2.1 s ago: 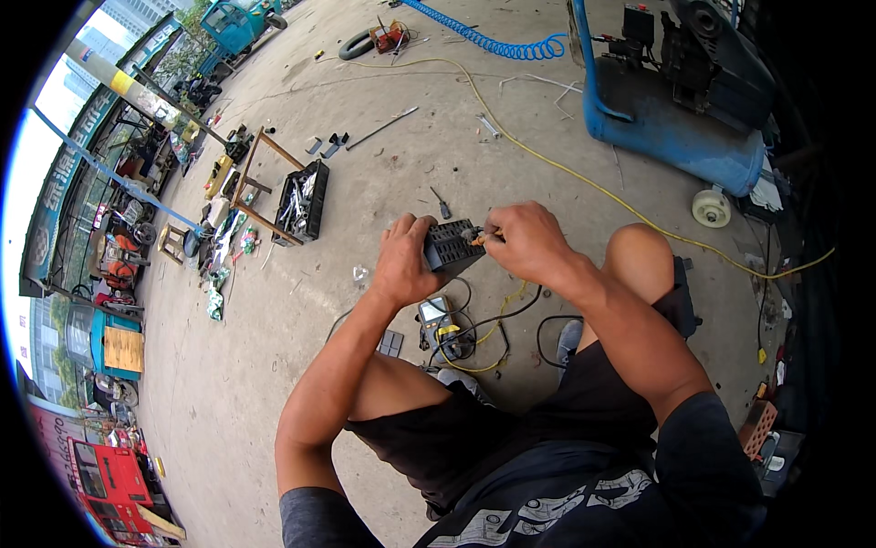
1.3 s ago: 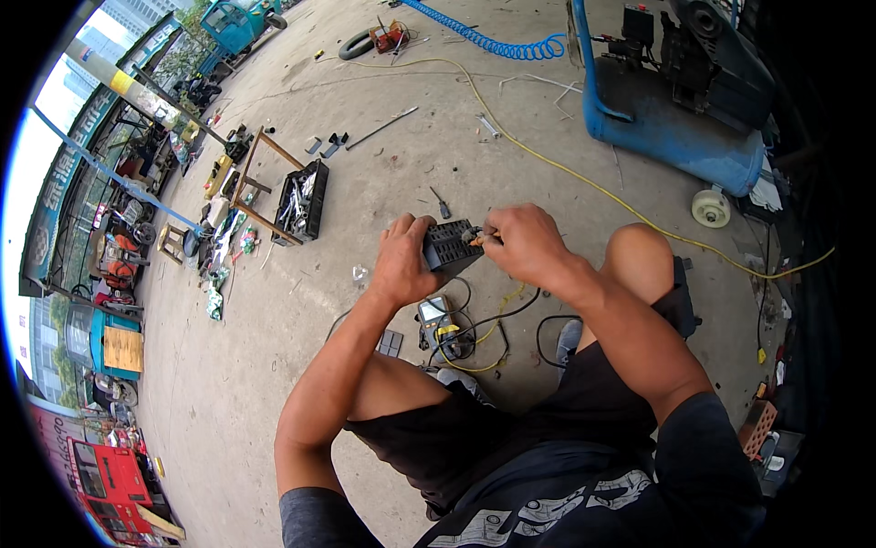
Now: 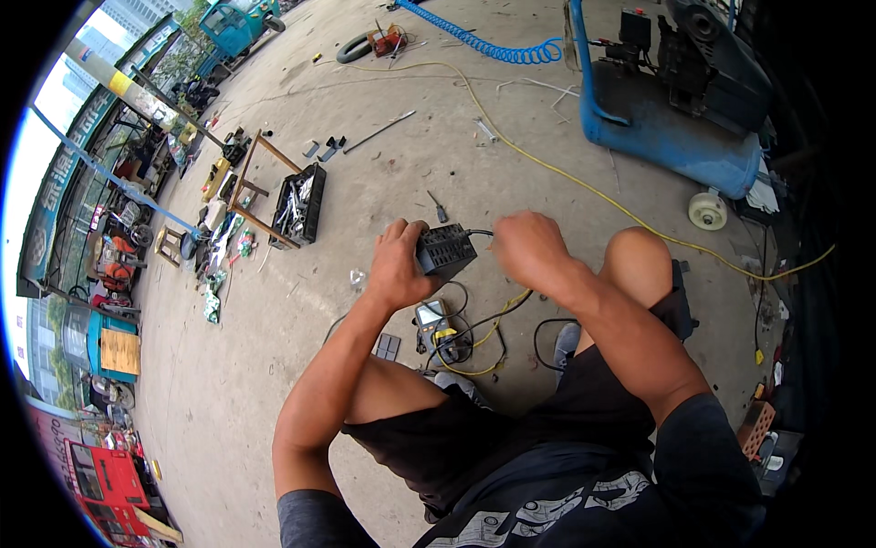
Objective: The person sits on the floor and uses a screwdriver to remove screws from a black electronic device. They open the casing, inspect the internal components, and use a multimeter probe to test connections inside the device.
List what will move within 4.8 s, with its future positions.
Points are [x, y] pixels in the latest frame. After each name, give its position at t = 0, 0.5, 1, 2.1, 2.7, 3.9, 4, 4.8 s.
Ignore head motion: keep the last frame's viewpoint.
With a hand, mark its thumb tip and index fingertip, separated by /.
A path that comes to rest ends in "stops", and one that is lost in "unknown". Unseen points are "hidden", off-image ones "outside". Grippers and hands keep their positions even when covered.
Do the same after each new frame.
orange and black screwdriver: [494, 244] [478, 234] [471, 238] [470, 222] [477, 231] [469, 237] [468, 233] [467, 242]
left hand: [436, 278]/[427, 229] [438, 278]/[431, 231] [440, 272]/[436, 230] [443, 275]/[437, 230] [436, 278]/[441, 232] stops
right hand: [504, 246]/[507, 243] [486, 233]/[487, 231] [476, 236]/[480, 236] [475, 225]/[479, 220] [482, 230]/[486, 228] [473, 235]/[479, 232] stops

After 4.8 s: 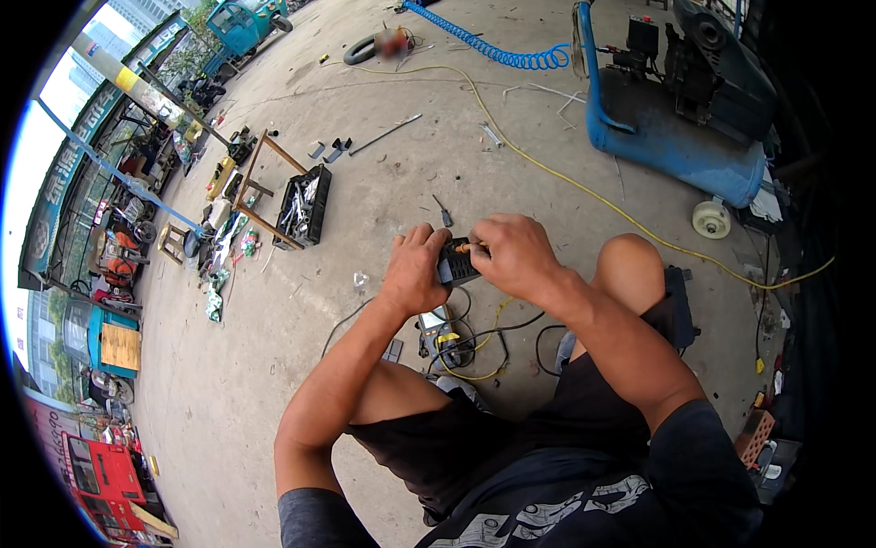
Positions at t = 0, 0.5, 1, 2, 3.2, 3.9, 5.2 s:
orange and black screwdriver: [472, 248] [474, 248] [473, 245] [469, 242] [471, 235] [470, 241] [477, 229]

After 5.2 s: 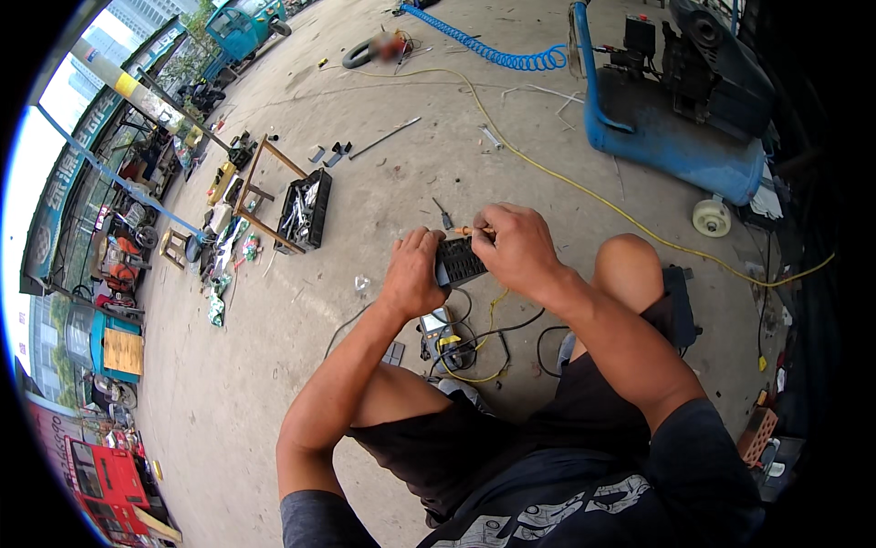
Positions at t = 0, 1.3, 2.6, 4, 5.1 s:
orange and black screwdriver: [475, 232] [487, 232] [501, 222] [502, 222] [512, 230]
right hand: [476, 234]/[482, 230] [491, 231]/[493, 226] [506, 223]/[509, 217] [509, 225]/[510, 221] [519, 233]/[522, 230]

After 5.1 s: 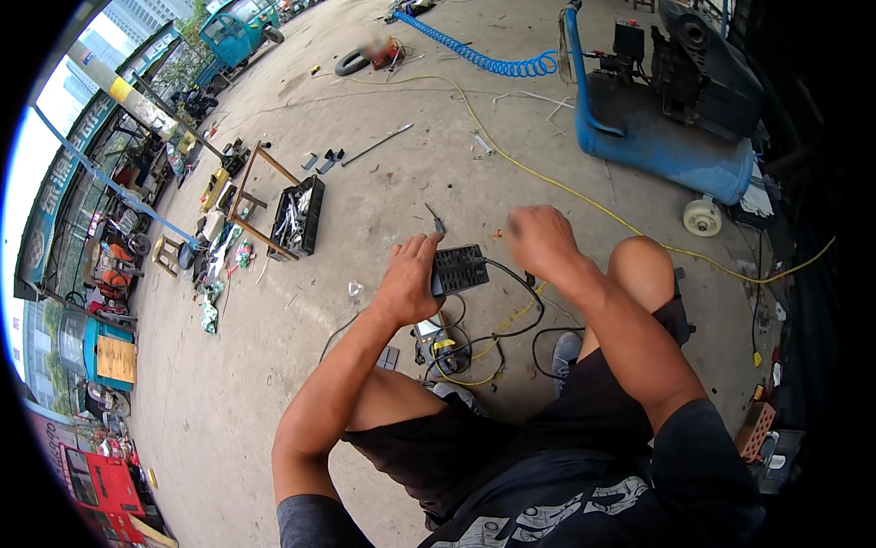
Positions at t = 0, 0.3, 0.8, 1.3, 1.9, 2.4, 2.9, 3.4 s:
black vented electronic device with cable: [458, 269] [458, 267] [430, 272] [423, 266] [436, 256] stops
orange and black screwdriver: [505, 233] [514, 237] [530, 236] [537, 240] [512, 246] [491, 259] [489, 260] [491, 249]
left hand: [439, 294]/[440, 238] [436, 294]/[438, 240] [417, 298]/[412, 251] [414, 294]/[403, 247] [425, 286]/[416, 238] stops
right hand: [512, 235]/[515, 233] [517, 237]/[519, 237] [538, 233]/[537, 229] [541, 244]/[541, 241] [519, 245]/[517, 239] [498, 263]/[497, 257] [493, 267]/[502, 262] [493, 257]/[499, 254]

